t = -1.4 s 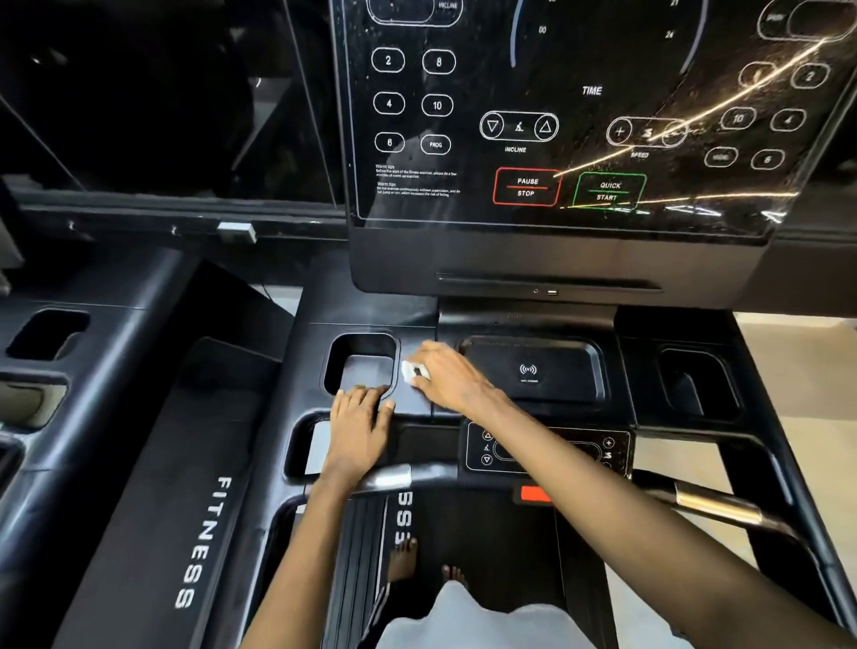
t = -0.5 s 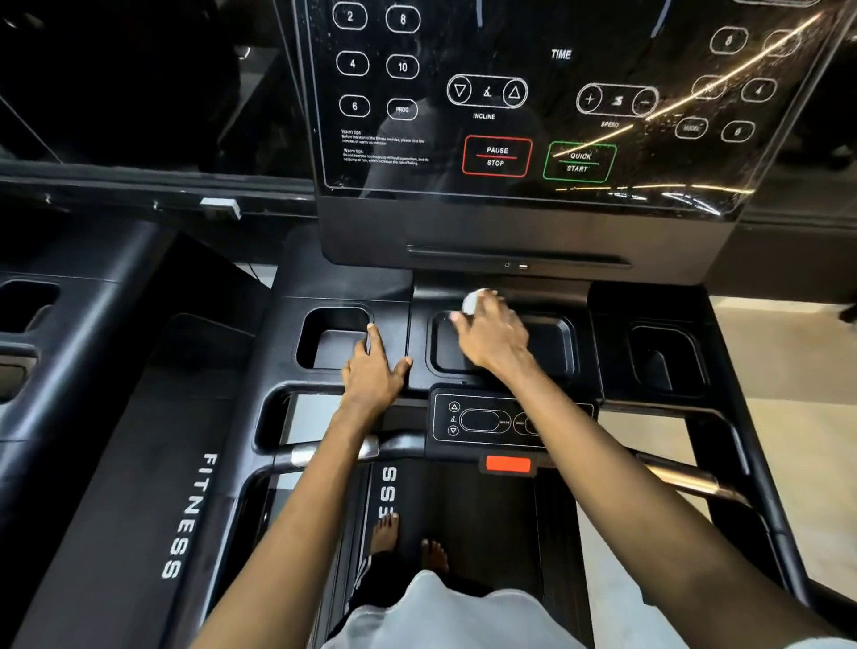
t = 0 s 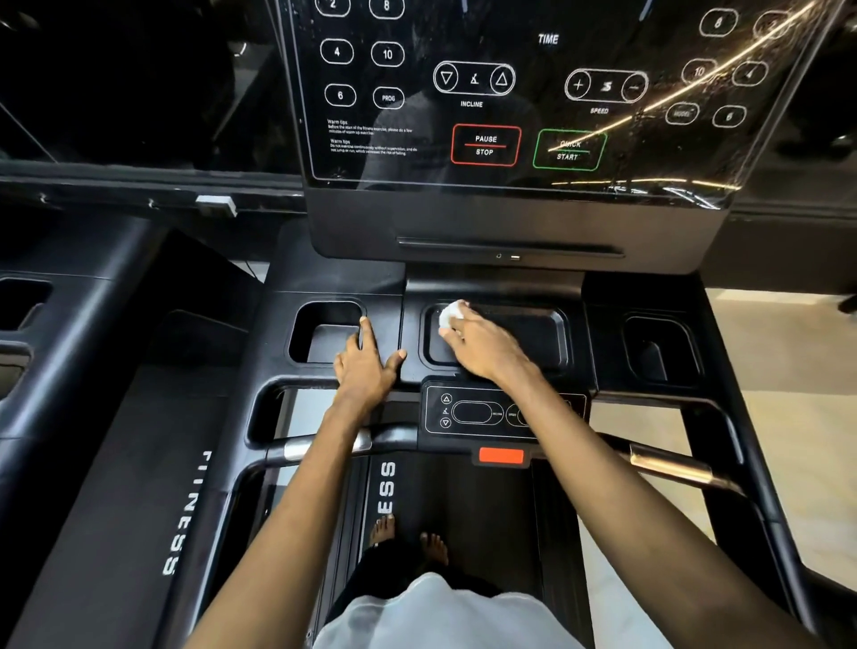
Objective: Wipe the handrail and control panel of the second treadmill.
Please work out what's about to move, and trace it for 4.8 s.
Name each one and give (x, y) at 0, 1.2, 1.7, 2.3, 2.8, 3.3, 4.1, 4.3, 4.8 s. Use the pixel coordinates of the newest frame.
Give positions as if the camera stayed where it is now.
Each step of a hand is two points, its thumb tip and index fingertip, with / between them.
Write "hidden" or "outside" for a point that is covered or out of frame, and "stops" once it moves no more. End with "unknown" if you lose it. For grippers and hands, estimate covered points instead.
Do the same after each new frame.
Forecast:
white wet wipe: (451, 314) (433, 365) (560, 359) (605, 379) (541, 410) (512, 391) (453, 402) (431, 394) (508, 435)
left hand: (401, 348)/(362, 319) (403, 356)/(361, 317) (476, 374)/(473, 363) (475, 390)/(471, 375) (435, 414)/(428, 408) (421, 437)/(415, 422) (406, 442)/(409, 410) stops
right hand: (444, 331)/(451, 320) (434, 373)/(437, 371) (556, 357)/(559, 356) (608, 381)/(602, 377) (551, 418)/(539, 408) (495, 435)/(515, 393) (426, 449)/(456, 402) (413, 447)/(437, 399) (490, 470)/(505, 434)

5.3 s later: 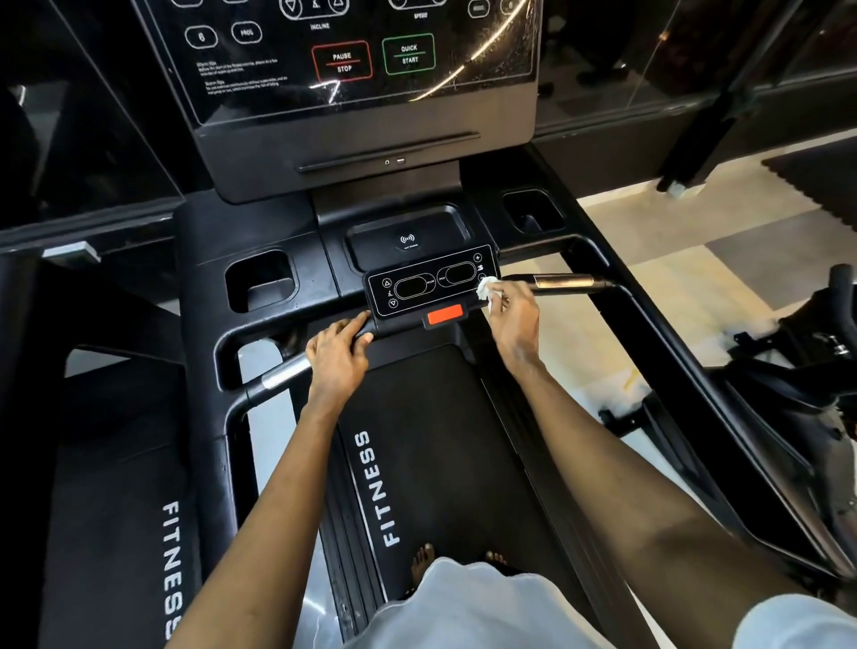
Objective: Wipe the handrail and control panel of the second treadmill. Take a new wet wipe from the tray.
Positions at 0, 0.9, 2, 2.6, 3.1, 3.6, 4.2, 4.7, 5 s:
white wet wipe: (487, 289) (506, 285) (578, 281) (598, 284) (662, 297) outside outside hidden hidden
left hand: (367, 335)/(364, 314) (403, 329)/(390, 289) (512, 295)/(513, 268) (511, 293)/(506, 270) (539, 259)/(531, 249) (725, 284)/(733, 260) outside unknown
right hand: (495, 297)/(491, 291) (509, 292)/(504, 290) (587, 288)/(579, 283) (605, 290)/(598, 283) (643, 293)/(642, 303) outside unknown

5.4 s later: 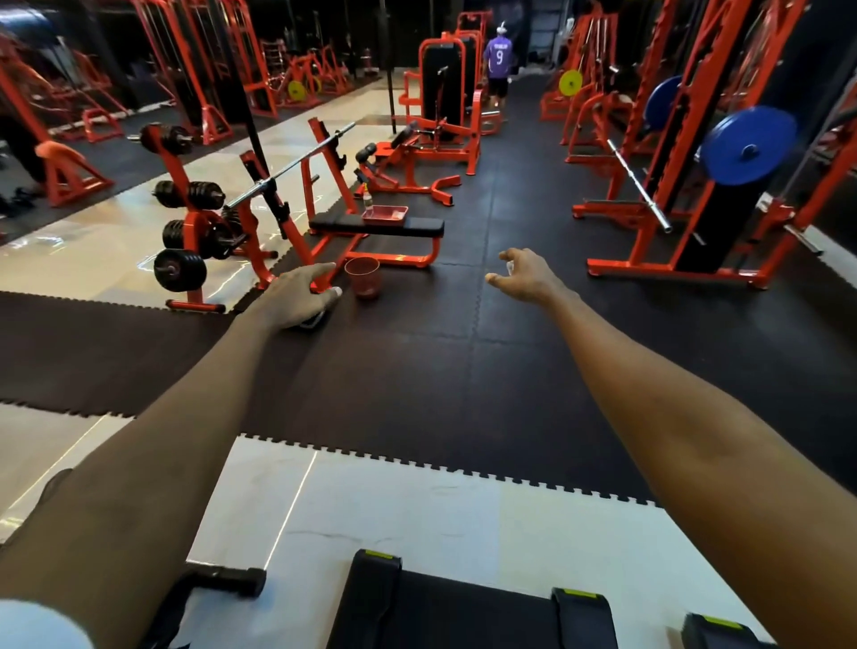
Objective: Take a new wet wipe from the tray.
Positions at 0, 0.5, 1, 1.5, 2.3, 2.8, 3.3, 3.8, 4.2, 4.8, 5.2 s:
white wet wipe: (510, 266) (480, 215) (458, 194) (443, 222) (387, 170) (373, 168) (366, 193) (366, 221) (366, 249) hidden hidden
left hand: (340, 289)/(335, 265) (353, 231)/(346, 214) (358, 215)/(352, 203) (371, 235)/(366, 226) (330, 176)/(326, 168) (326, 176)/(323, 171) (328, 194)/(325, 194) (337, 221)/(335, 224) (342, 244)/(340, 246) (346, 225)/(345, 227) (361, 208)/(359, 210)
right hand: (486, 274)/(502, 255) (464, 222)/(475, 207) (445, 202)/(453, 192) (435, 228)/(441, 220) (380, 174)/(384, 168) (368, 171)/(371, 169) (363, 194)/(365, 195) (362, 222)/(364, 224) (364, 249)/(366, 251) (371, 225)/(373, 227) (389, 205)/(390, 208)

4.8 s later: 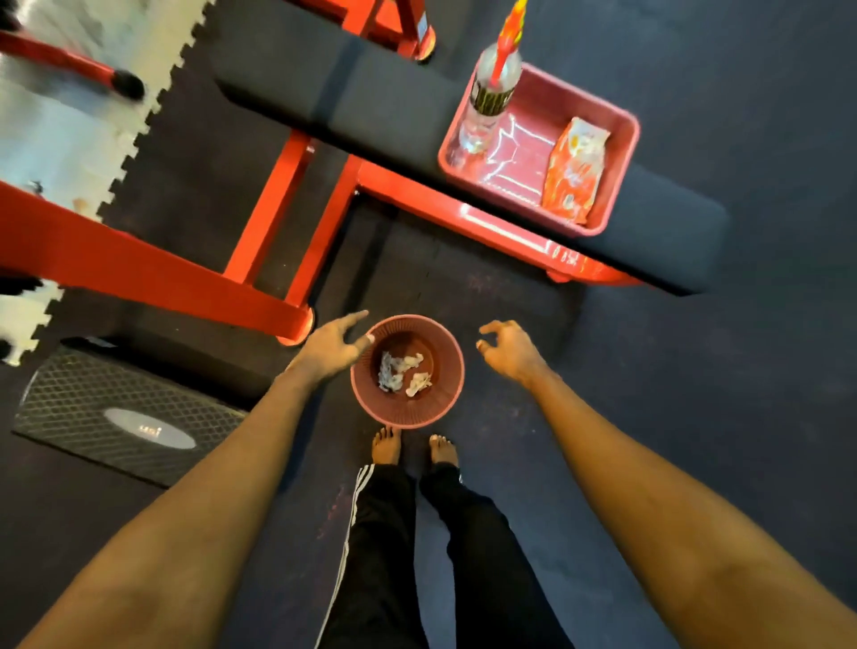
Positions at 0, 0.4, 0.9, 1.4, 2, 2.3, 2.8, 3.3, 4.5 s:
orange and white wet wipe pack: (574, 170) (574, 170) (574, 170) (574, 170) (574, 172) (569, 179) (535, 171) (531, 174) (550, 165)
left hand: (374, 340)/(367, 313) (464, 285)/(449, 259) (541, 234)/(518, 219) (551, 206)/(524, 196) (568, 217)/(539, 212) (572, 226)/(543, 222) (563, 222)/(533, 218) (559, 231)/(531, 227) (571, 237)/(538, 232)
right hand: (487, 344)/(489, 333) (610, 266)/(605, 264) (672, 189)/(665, 195) (627, 147)/(611, 143) (598, 175)/(571, 175) (592, 183)/(562, 184) (552, 179)/(534, 180) (539, 171)/(528, 178) (575, 168)/(569, 158)

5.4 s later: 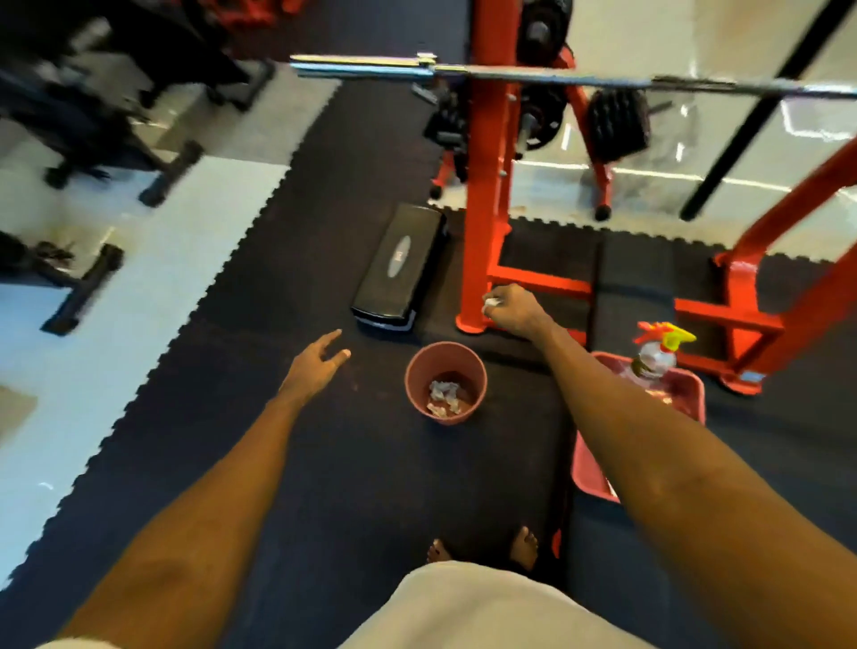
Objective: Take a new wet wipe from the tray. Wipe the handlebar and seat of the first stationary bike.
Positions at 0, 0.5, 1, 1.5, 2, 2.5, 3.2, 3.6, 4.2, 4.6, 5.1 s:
white wet wipe: (491, 305) (210, 193) outside outside outside outside outside outside outside outside outside
left hand: (340, 353)/(332, 332) (19, 326)/outside outside outside outside outside outside outside outside outside outside
right hand: (483, 310)/(478, 305) (208, 218)/(208, 196) outside outside outside outside outside outside outside outside outside

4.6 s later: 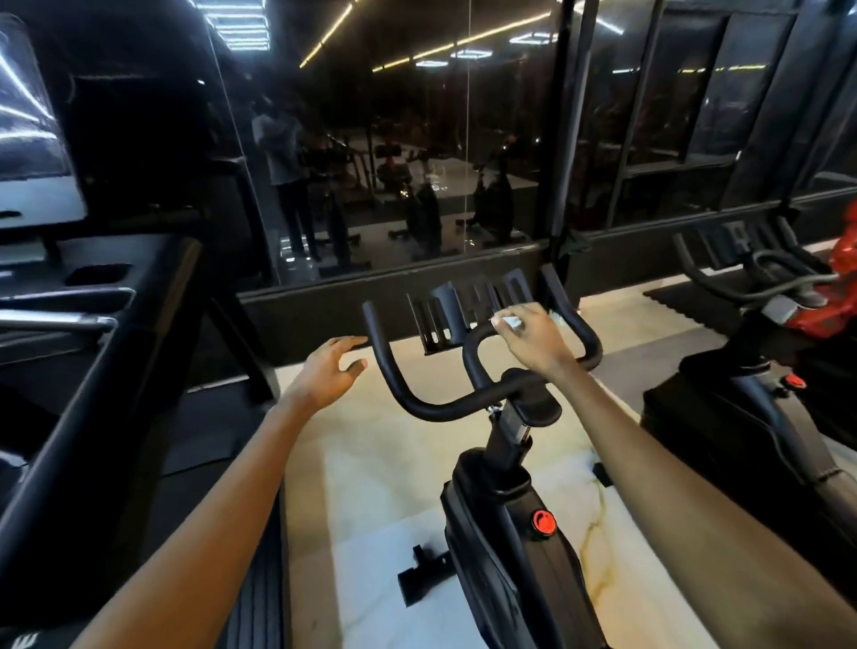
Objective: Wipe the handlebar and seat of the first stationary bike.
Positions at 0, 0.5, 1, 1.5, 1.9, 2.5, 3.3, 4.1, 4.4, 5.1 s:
white wet wipe: (512, 321) (501, 391) (483, 394) (433, 414) (450, 408) (396, 391) (367, 330) (369, 312) (374, 349) (441, 398)
left hand: (365, 367)/(366, 344) (425, 414)/(423, 397) (416, 413)/(419, 395) (395, 399)/(396, 372) (385, 393)/(388, 362) (361, 322)/(352, 297) (353, 308)/(361, 299) (348, 317)/(361, 299) (363, 335)/(363, 302) (410, 399)/(419, 391)
right hand: (500, 329)/(497, 326) (506, 399)/(496, 378) (481, 410)/(470, 392) (436, 423)/(428, 403) (450, 417)/(442, 397) (409, 392)/(398, 379) (376, 331)/(369, 321) (374, 313)/(371, 307) (383, 359)/(372, 353) (447, 405)/(445, 399)

